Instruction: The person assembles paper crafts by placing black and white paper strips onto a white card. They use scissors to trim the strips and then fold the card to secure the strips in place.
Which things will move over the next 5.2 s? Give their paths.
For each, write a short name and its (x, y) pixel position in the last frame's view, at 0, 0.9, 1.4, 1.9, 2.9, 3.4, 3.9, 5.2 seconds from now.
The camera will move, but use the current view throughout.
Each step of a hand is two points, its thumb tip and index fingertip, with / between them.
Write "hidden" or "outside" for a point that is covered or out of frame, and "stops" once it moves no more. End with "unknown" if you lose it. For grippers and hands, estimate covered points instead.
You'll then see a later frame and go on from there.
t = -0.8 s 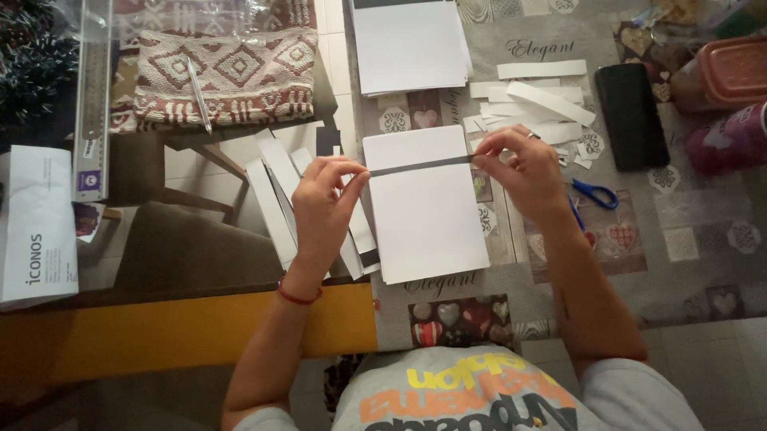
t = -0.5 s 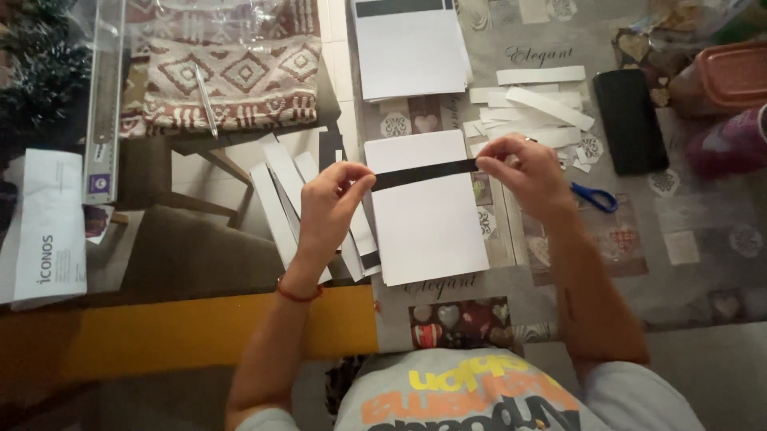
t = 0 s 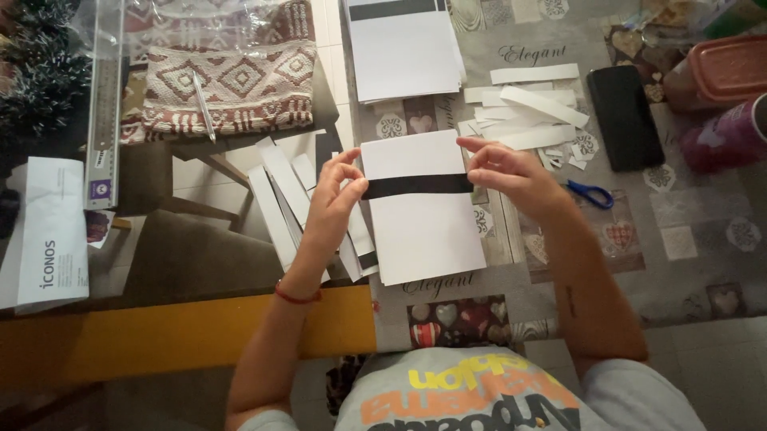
black paper strip: (417, 184) (411, 169) (409, 167) (412, 170) stops
left hand: (363, 180)/(363, 186) (361, 179)/(361, 184) (362, 179)/(362, 184) (359, 177)/(356, 183) (363, 172)/(355, 176) (368, 165)/(360, 175) stops
right hand: (469, 177)/(467, 180) (460, 180)/(457, 184) (456, 180)/(453, 183) (466, 171)/(464, 173) (467, 163)/(469, 162) (462, 156)/(464, 161) stops

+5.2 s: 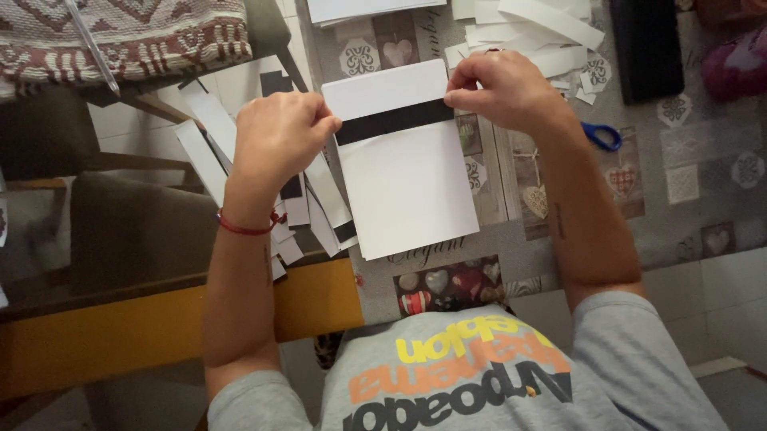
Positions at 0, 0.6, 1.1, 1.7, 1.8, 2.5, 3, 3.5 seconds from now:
left hand: (336, 116)/(326, 129) (337, 116)/(326, 129) (335, 115)/(326, 128) (337, 114)/(323, 127) (338, 115)/(322, 125) (371, 142)/(366, 108) (384, 173)/(352, 116) (382, 175)/(331, 118)
right hand: (451, 97)/(456, 102) (451, 97)/(456, 102) (452, 98)/(455, 103) (446, 96)/(452, 101) (446, 96)/(453, 99) (388, 141)/(389, 103) (404, 174)/(426, 104) (412, 187)/(439, 109)

